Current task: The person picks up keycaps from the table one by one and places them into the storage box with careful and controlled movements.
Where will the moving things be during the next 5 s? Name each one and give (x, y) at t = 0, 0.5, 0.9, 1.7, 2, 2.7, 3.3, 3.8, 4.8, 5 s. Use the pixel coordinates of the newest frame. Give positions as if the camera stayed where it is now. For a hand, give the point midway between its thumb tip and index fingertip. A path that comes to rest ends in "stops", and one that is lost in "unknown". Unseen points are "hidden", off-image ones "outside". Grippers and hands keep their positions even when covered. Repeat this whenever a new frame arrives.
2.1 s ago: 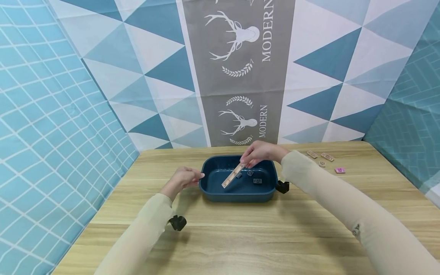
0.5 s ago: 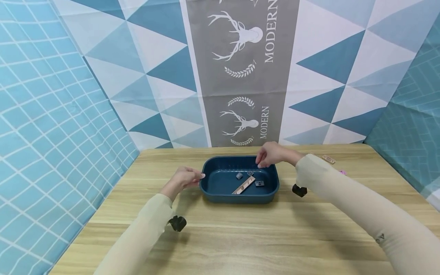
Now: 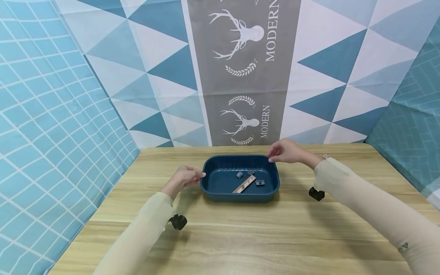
right hand: (266, 160) (274, 159) (284, 160) (304, 161) (306, 162) (317, 163) (327, 166) (335, 170) (339, 175) (338, 175)

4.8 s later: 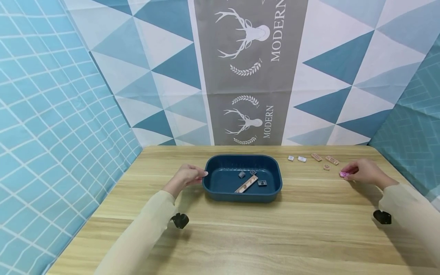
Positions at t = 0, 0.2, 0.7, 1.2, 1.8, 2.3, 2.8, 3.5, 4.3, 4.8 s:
bright magenta keycap: (343, 174) (343, 173) (339, 172) (337, 171) (331, 170) (329, 169) (325, 169) (322, 167) (316, 165) (313, 164)
right hand: (342, 177) (341, 177) (337, 174) (335, 174) (330, 173) (326, 172) (323, 172) (319, 171) (314, 169) (310, 168)

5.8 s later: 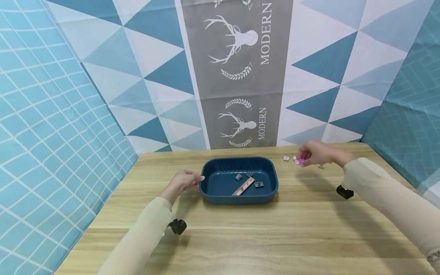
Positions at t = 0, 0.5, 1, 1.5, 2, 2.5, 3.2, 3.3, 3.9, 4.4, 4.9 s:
bright magenta keycap: (300, 162) (296, 158) (291, 157) (286, 157) (281, 157) (279, 159) (274, 159) (272, 159) (266, 159) (260, 160) (255, 162)
right hand: (298, 165) (295, 162) (290, 160) (285, 161) (279, 161) (277, 162) (271, 162) (270, 162) (264, 162) (259, 162) (253, 165)

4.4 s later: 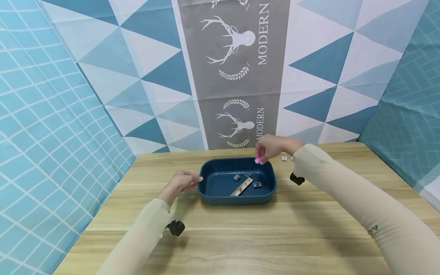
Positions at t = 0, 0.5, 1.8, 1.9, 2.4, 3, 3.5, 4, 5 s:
bright magenta keycap: (258, 160) (253, 162) (227, 187) stops
right hand: (257, 163) (251, 165) (231, 169) (233, 168) (252, 163) (271, 159) (284, 160) (297, 160) (312, 159)

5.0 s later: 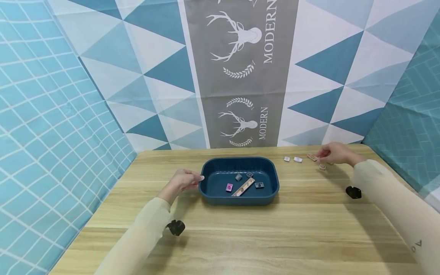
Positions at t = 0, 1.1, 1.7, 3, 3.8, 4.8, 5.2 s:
small pale pink keycap: (322, 167) (323, 168) (323, 169) (317, 168) (310, 166) (306, 162) (306, 160)
right hand: (316, 160) (321, 168) (320, 169) (315, 168) (309, 169) (304, 165) (302, 162)

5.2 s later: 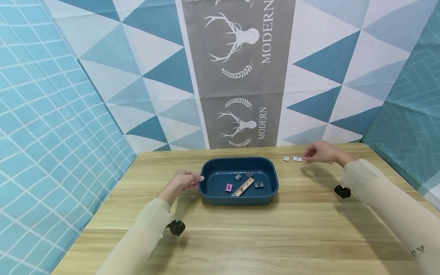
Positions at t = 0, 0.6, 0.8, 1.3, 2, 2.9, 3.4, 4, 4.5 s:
small pale pink keycap: (305, 159) (301, 160) (300, 160) (297, 162) (293, 160) (285, 158) (278, 158) (271, 157) (266, 157)
right hand: (301, 162) (299, 163) (298, 164) (294, 165) (290, 163) (283, 162) (276, 161) (269, 159) (263, 159)

